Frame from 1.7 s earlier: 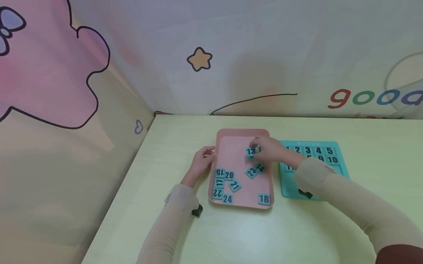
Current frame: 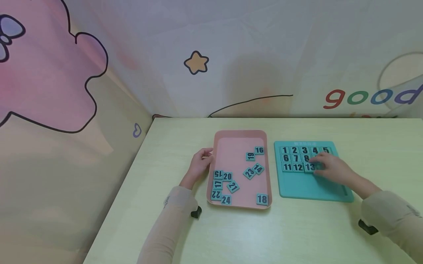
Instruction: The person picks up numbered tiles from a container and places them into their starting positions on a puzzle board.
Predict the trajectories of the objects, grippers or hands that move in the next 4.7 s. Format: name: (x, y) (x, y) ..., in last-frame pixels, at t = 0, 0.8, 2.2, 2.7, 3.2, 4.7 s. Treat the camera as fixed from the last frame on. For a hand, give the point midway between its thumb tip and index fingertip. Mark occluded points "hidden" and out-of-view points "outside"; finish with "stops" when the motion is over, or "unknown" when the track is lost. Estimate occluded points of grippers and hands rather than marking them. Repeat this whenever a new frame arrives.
teal number 14 tile: (258, 169) (258, 169) (258, 169) (258, 168) (257, 168) (310, 159)
right hand: (306, 164) (301, 163) (255, 164) (256, 169) (254, 167) (306, 157)

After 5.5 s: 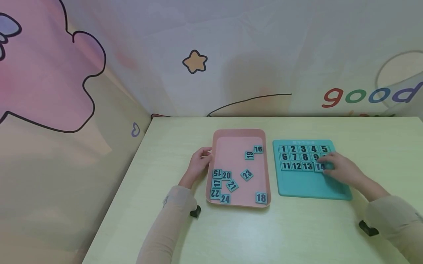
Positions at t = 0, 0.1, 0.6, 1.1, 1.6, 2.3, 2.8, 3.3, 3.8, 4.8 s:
teal number 15 tile: (217, 174) (217, 174) (217, 174) (217, 174) (217, 174) (217, 174) (217, 174) (217, 174) (222, 172) (231, 176)
right hand: (314, 164) (313, 165) (313, 165) (306, 161) (284, 156) (247, 163) (232, 169) (221, 179) (224, 180) (232, 176)

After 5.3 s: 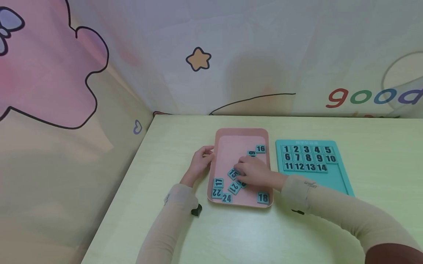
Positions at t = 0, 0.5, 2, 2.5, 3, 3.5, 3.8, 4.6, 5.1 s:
teal number 15 tile: (233, 174) (232, 172) (278, 162) (306, 161) (325, 164) (336, 167) (335, 168) (334, 168) hidden
right hand: (235, 173) (231, 170) (276, 161) (303, 160) (322, 162) (331, 165) (330, 167) (328, 167) (318, 159)

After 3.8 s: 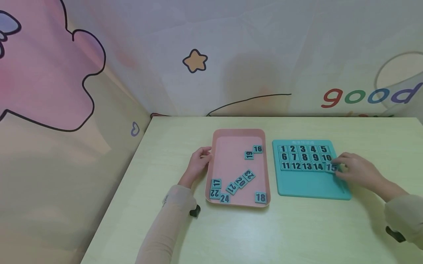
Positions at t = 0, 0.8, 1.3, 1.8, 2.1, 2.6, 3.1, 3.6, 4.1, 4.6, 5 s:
teal number 16 tile: (258, 149) (258, 149) (258, 149) (258, 149) (258, 149) (258, 149) (258, 149) (257, 151) (256, 151) (266, 155) (278, 162)
right hand: (326, 166) (324, 166) (314, 159) (290, 150) (274, 146) (257, 148) (255, 148) (256, 150) (253, 150) (263, 153) (275, 160)

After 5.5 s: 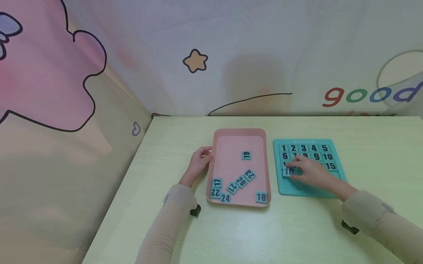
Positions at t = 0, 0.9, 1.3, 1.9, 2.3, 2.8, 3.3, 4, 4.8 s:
right hand: (285, 169) (284, 172) (279, 170) (262, 166) (242, 170) (226, 177) (221, 180) stops

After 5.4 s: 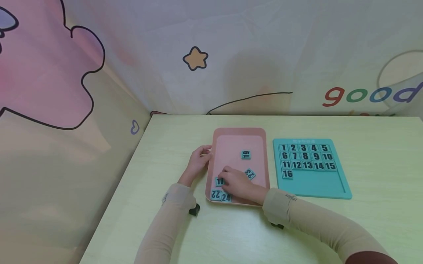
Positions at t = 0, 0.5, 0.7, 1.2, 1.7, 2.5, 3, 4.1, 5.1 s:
teal number 17 tile: (220, 182) (228, 178) (240, 172) (275, 163) (296, 169) (299, 174) stops
teal number 18 tile: (261, 197) (261, 197) (261, 197) (261, 197) (261, 197) (261, 197) (261, 197) (261, 196) (259, 186)
right hand: (222, 178) (227, 177) (240, 170) (273, 161) (293, 166) (296, 172) (289, 168) (255, 190) (255, 184)

